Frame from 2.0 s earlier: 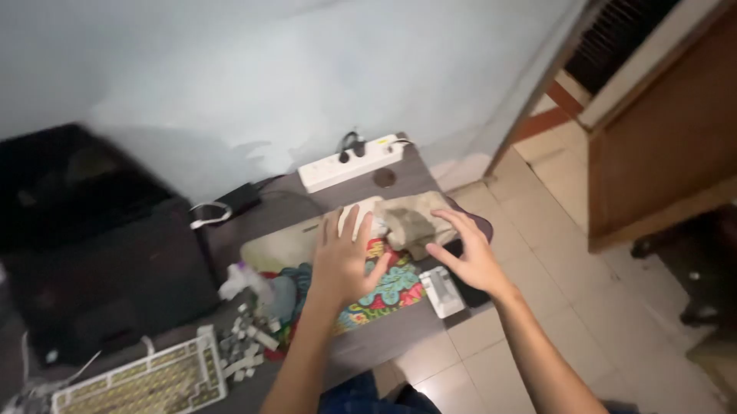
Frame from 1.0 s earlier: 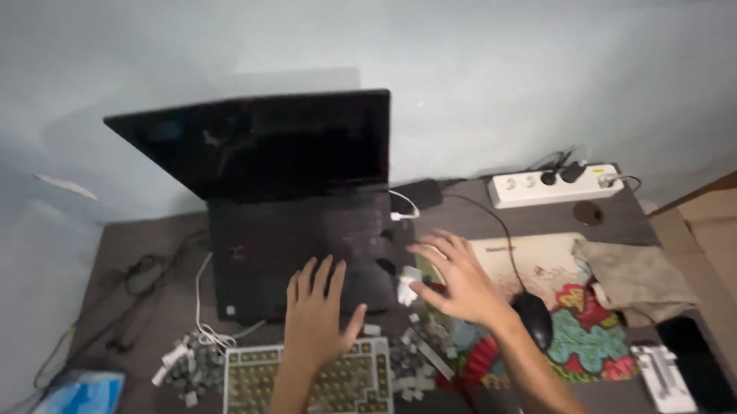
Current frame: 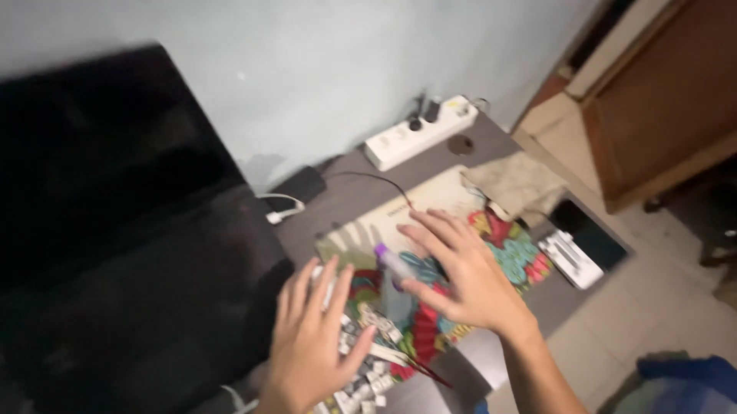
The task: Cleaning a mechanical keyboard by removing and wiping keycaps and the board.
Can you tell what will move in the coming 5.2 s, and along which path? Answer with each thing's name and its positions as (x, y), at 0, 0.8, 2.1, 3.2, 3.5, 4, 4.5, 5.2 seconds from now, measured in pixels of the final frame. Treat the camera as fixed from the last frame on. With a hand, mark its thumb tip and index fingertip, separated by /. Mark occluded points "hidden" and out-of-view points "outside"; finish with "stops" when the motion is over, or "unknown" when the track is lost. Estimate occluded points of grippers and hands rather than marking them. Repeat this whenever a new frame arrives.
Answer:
handful of white and grey keycaps: (366, 366) (366, 366) (366, 366) (366, 366) (366, 366) (366, 366) (375, 329) (378, 297)
red tweezers: (424, 370) hidden (464, 352) (440, 343) (441, 329) hidden hidden (398, 372)
white wire keycap puller: hidden hidden (333, 332) (333, 332) (333, 332) (333, 332) (345, 342) (324, 356)
left hand: (372, 325)/(346, 266) outside outside outside/(308, 399) outside/(298, 402) outside/(301, 405) outside/(308, 408) outside/(304, 409)
right hand: (405, 285)/(403, 227) outside (449, 344)/(446, 335) (430, 336)/(424, 319) (448, 327)/(441, 311) (379, 397)/(366, 325) (372, 340)/(364, 322) (375, 289)/(370, 286)

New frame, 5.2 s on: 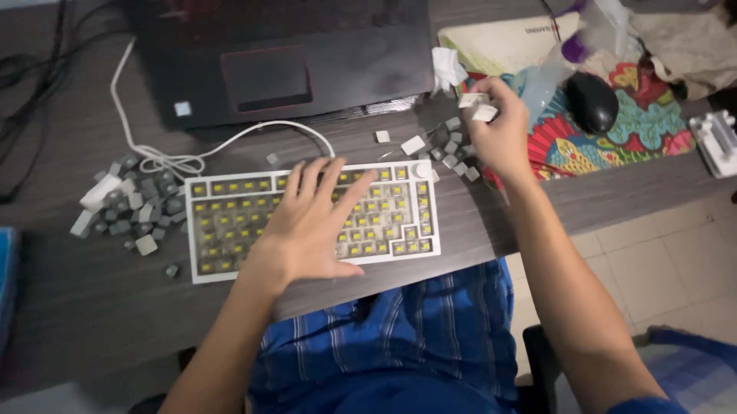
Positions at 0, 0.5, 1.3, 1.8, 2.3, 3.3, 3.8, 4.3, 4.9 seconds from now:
white mechanical keyboard with yellow switches: (313, 221) (313, 221) (313, 221) (313, 221) (313, 221) (302, 210) (339, 226) stops
handful of white and grey keycaps: (479, 108) (205, 89) (92, 188) (105, 199) stops
single white keycap: (382, 137) (382, 137) (382, 137) (382, 137) (382, 137) (382, 137) (382, 137) (395, 142) (408, 148)
white wire keycap puller: (412, 145) (412, 145) (412, 145) (412, 145) (412, 145) (412, 145) (412, 145) (412, 145) (434, 141)
left hand: (358, 276)/(372, 169) (179, 233)/(96, 188) (187, 231)/(45, 182) (192, 220)/(97, 154) (190, 200)/(168, 172) (184, 200)/(183, 184) (231, 172)/(225, 142) (400, 147)/(411, 147) (405, 153)/(415, 148)
right hand: (472, 107)/(471, 99) (196, 103)/(184, 92) (88, 189)/(33, 168) (177, 147)/(165, 138) (163, 145)/(142, 139) (221, 282)/(155, 199) (416, 147)/(408, 91) (452, 182)/(471, 123) (447, 170)/(458, 124)

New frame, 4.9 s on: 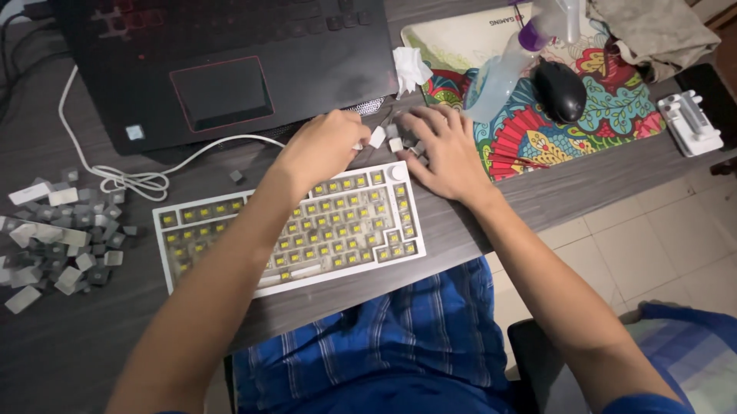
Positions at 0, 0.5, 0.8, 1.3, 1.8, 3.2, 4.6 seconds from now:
handful of mostly grey keycaps: (410, 140) (407, 138) (400, 133) (418, 104) (138, 144) (106, 199) hidden
single white keycap: (358, 145) (359, 143) (362, 142) (324, 127) hidden hidden hidden
left hand: (355, 151)/(364, 145) (361, 150)/(365, 143) (363, 149)/(366, 142) (330, 135)/(332, 124) (51, 237)/(23, 220) (250, 169)/(269, 161) outside
right hand: (399, 163)/(403, 116) (396, 150)/(401, 131) (393, 142)/(398, 125) (405, 97)/(414, 94) (97, 117)/(122, 139) (408, 139)/(387, 124) (66, 167)/(38, 159)

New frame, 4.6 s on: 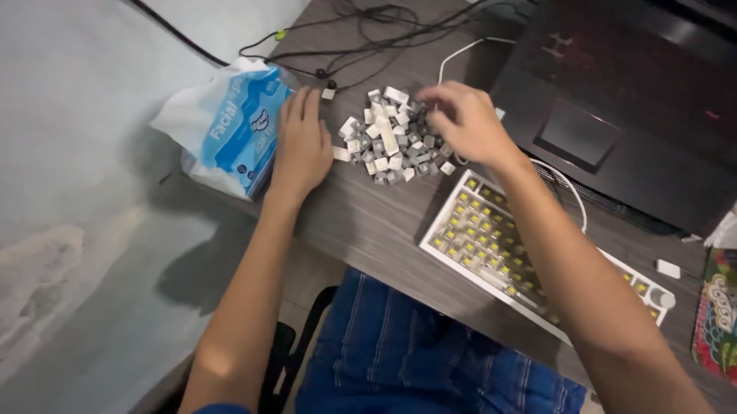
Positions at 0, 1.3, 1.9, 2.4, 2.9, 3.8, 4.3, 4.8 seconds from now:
red tweezers: hidden hidden (716, 346) (712, 308) (610, 193) (321, 35) outside outside
white tissue sheet: (190, 113) (190, 113) (190, 113) (190, 113) (190, 113) (214, 108) outside (590, 188)
blue facial tissue pack: (240, 129) (262, 129) stops
left hand: (322, 125)/(318, 90) (416, 166)/(426, 146) (452, 287)/(473, 191) (471, 292)/(477, 190) (394, 167)/(390, 124) (213, 128)/(203, 124) (218, 38)/(202, 14) (578, 200)/(584, 182)
right hand: (437, 116)/(423, 99) (544, 151)/(531, 140) (719, 362)/(732, 340) (715, 325)/(714, 317) (624, 213)/(608, 194) (291, 68)/(293, 65) outside (717, 154)/(709, 155)

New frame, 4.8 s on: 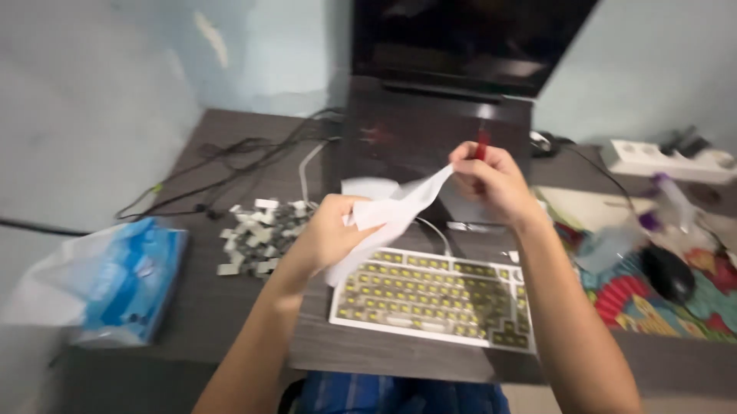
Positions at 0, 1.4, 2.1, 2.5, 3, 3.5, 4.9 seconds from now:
red tweezers: (481, 143) (606, 274) (545, 287) (542, 309) (535, 309) (556, 307) (542, 294)
white tissue sheet: (386, 216) (547, 310) stops
left hand: (389, 226)/(391, 212) (523, 271)/(515, 255) (512, 297)/(518, 279) (482, 320)/(487, 303) (482, 320)/(487, 303) (488, 323)/(495, 307) (470, 297)/(479, 285)
right hand: (459, 163)/(457, 164) (602, 294)/(604, 286) (539, 289)/(531, 283) (542, 306)/(536, 304) (537, 305)/(530, 303) (564, 304)/(556, 303) (532, 296)/(533, 289)

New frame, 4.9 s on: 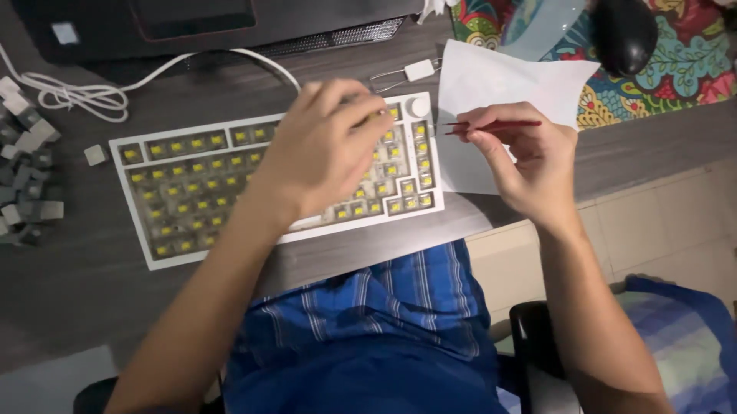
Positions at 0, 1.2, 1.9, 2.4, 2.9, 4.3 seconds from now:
red tweezers: (493, 125) (486, 126) (548, 130) (470, 156) (446, 160) (409, 110)
left hand: (372, 145)/(387, 121) (382, 161)/(394, 136) (377, 142)/(384, 118) (362, 207)/(365, 196) (359, 224)/(362, 210) (333, 225)/(334, 208)
right hand: (476, 129)/(478, 118) (466, 128)/(467, 121) (532, 131)/(541, 121) (456, 160)/(457, 150) (426, 167)/(422, 157) (393, 118)/(392, 107)

